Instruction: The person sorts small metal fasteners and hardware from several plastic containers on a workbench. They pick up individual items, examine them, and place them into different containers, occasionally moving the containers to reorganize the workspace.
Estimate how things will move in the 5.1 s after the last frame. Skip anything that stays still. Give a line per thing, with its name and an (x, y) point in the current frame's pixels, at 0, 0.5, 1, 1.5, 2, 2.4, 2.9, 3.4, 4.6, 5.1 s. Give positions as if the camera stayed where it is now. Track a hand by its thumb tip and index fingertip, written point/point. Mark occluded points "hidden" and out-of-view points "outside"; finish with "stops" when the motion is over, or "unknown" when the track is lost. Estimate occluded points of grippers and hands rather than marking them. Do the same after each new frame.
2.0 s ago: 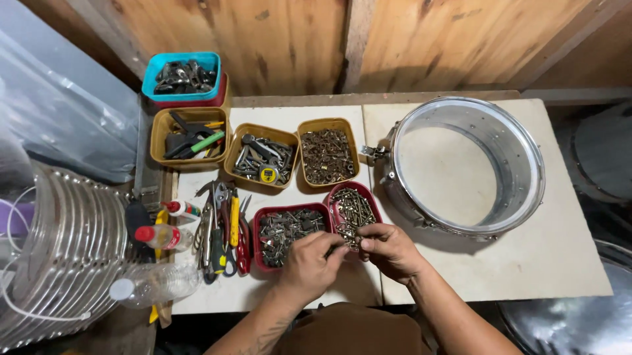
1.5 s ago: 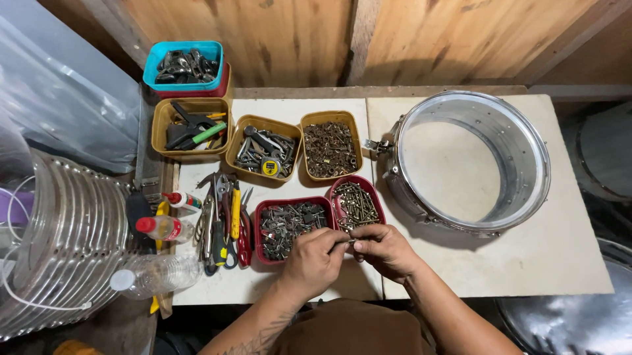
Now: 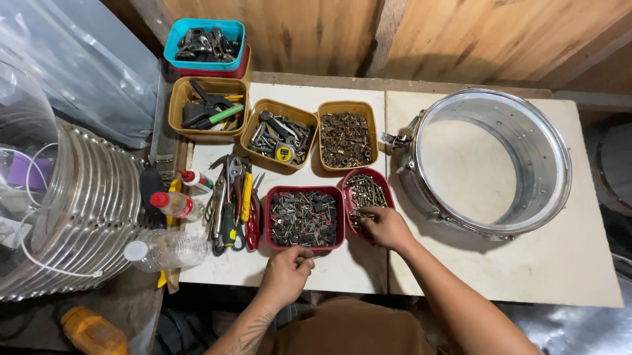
thin metal screw: (313, 258) (290, 266) (292, 264) (290, 266) (292, 265) (290, 272) hidden hidden hidden hidden
small threaded metal nut: hidden hidden hidden hidden hidden hidden (370, 215) (377, 218) (373, 231) (366, 238)
left hand: (311, 262)/(313, 258) (287, 270)/(289, 265) (287, 270)/(288, 265) (285, 271)/(286, 266) (288, 271)/(289, 266) (287, 278)/(287, 273) (299, 252)/(300, 248) (325, 249)/(322, 244) (345, 245)/(344, 239) (358, 245)/(360, 240)
right hand: (362, 219)/(360, 210) (361, 205)/(360, 201) (351, 208)/(359, 209) (358, 208)/(362, 206) (361, 204)/(361, 212) (358, 204)/(358, 206) (375, 213)/(378, 213) (378, 221)/(377, 215) (375, 230)/(372, 225) (367, 238)/(364, 234)

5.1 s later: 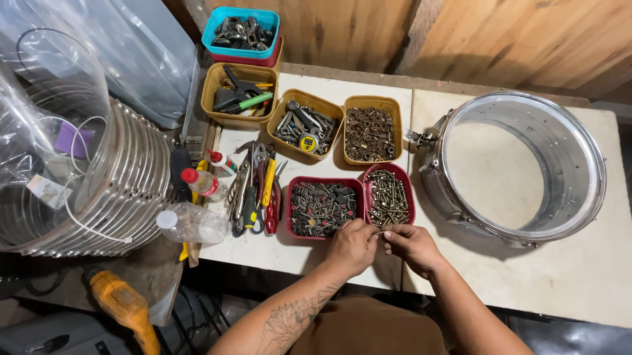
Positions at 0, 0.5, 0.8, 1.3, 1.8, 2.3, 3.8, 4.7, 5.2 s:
right hand: (384, 233)/(382, 228) (381, 235)/(378, 234) (381, 232)/(378, 241) (381, 230)/(378, 239) (382, 232)/(375, 233) (382, 234)/(374, 231) (383, 234)/(378, 227) (380, 229)/(376, 235) (378, 230)/(377, 244)

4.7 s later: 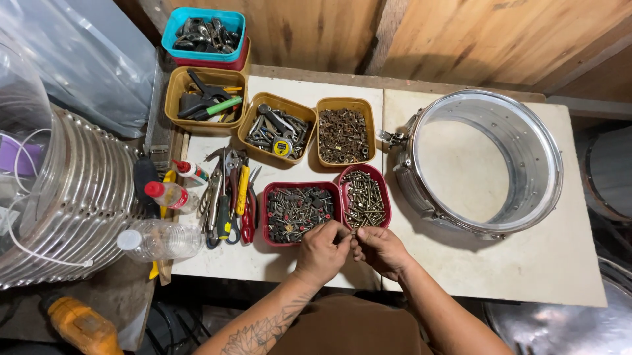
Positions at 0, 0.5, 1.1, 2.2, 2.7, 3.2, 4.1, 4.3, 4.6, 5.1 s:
small threaded metal nut: (357, 233) (355, 238) (355, 243) (360, 239) (359, 236) (364, 209) (366, 233) (361, 237) (364, 234) (394, 236)
slim steel screw: (352, 234) (351, 240) (351, 245) (355, 243) (355, 235) (359, 206) (343, 237) (354, 238) (359, 233) (392, 238)
left hand: (348, 238)/(346, 237) (348, 244)/(345, 244) (346, 247)/(345, 250) (350, 247)/(346, 247) (349, 239)/(345, 236) (356, 211)/(354, 207) (340, 241)/(340, 233) (350, 242)/(348, 238) (358, 235)/(356, 231) (395, 241)/(394, 239)
right hand: (358, 231)/(353, 237) (356, 231)/(355, 246) (356, 234)/(359, 255) (362, 237)/(365, 247) (362, 237)/(361, 239) (366, 209)/(359, 209) (372, 234)/(367, 227) (368, 238)/(363, 232) (370, 236)/(369, 229) (397, 237)/(396, 231)

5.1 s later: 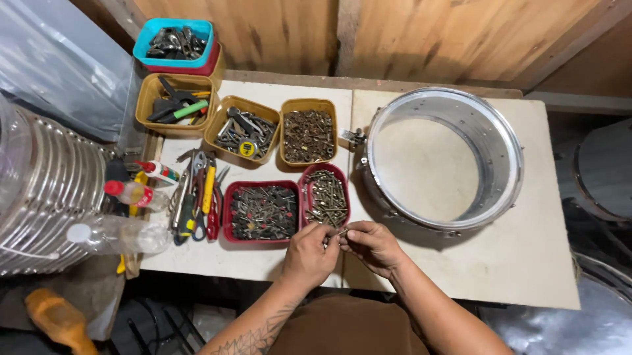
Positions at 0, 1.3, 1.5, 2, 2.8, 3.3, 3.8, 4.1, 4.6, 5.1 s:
small threaded metal nut: (344, 234) (360, 233) (328, 229) (303, 230) hidden hidden hidden hidden hidden hidden
slim steel screw: (338, 235) (356, 234) (324, 230) (297, 233) (304, 241) (302, 247) (304, 254) (304, 248) (301, 245) hidden
left hand: (336, 237)/(336, 235) (355, 238)/(352, 238) (321, 232)/(316, 233) (293, 236)/(294, 233) (295, 244)/(296, 244) (297, 248)/(299, 249) (298, 258)/(292, 264) (299, 253)/(298, 251) (295, 241)/(290, 256) (279, 234)/(283, 252)
right hand: (346, 234)/(346, 228) (361, 231)/(357, 234) (329, 229)/(326, 231) (302, 227)/(306, 242) (309, 232)/(317, 247) (308, 241)/(317, 255) (307, 245)/(320, 260) (306, 239)/(316, 255) (308, 238)/(309, 253) (327, 228)/(321, 227)

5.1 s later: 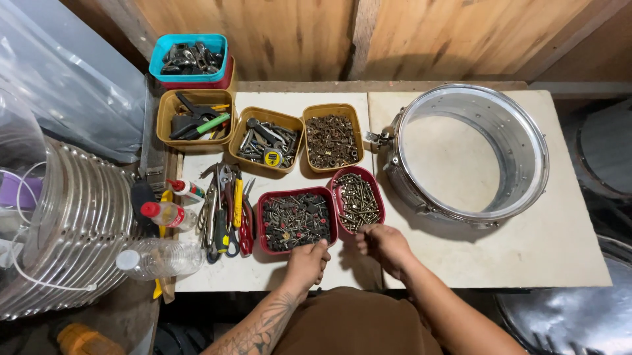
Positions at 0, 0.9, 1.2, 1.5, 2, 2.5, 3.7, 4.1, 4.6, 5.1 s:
left hand: (322, 240)/(329, 258) (321, 234)/(324, 245) (321, 232)/(325, 242) (319, 229)/(322, 240) (313, 230)/(316, 240) (310, 230)/(314, 239) (306, 240)/(311, 248) (300, 243)/(306, 251) (298, 243)/(303, 252) (286, 241)/(284, 241)
right hand: (368, 229)/(360, 229) (369, 215)/(355, 200) (370, 213)/(354, 198) (366, 206)/(358, 199) (364, 191)/(357, 187) (363, 191)/(346, 172) (362, 225)/(351, 211) (358, 218)/(352, 208) (354, 223)/(356, 212) (358, 217)/(354, 214)

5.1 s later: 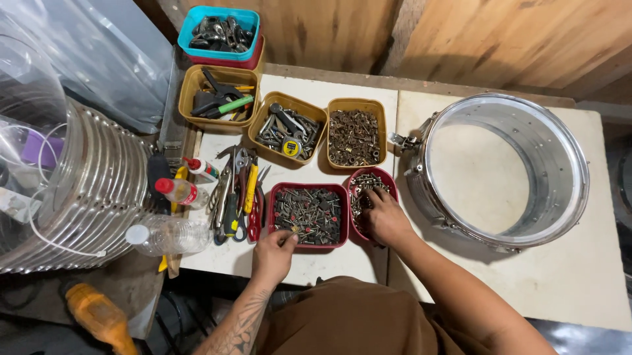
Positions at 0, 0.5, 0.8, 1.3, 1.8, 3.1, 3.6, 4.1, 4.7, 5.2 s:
short silver screw: hidden (304, 233) (314, 237) (332, 244) (333, 245) hidden hidden hidden hidden hidden
left hand: (295, 236)/(293, 235) (303, 239)/(306, 231) (318, 246)/(315, 239) (335, 255)/(334, 263) (336, 255)/(334, 259) (314, 218)/(310, 213) (307, 227)/(315, 208) (340, 238)/(340, 233) (345, 243)/(345, 240) (346, 244)/(347, 240)
right hand: (372, 221)/(368, 216) (373, 214)/(371, 212) (374, 214)/(372, 213) (373, 216)/(372, 217) (374, 216)/(368, 213) (373, 220)/(377, 215) (371, 227)/(377, 219) (356, 240)/(362, 226) (358, 242)/(364, 228) (358, 239)/(359, 231)

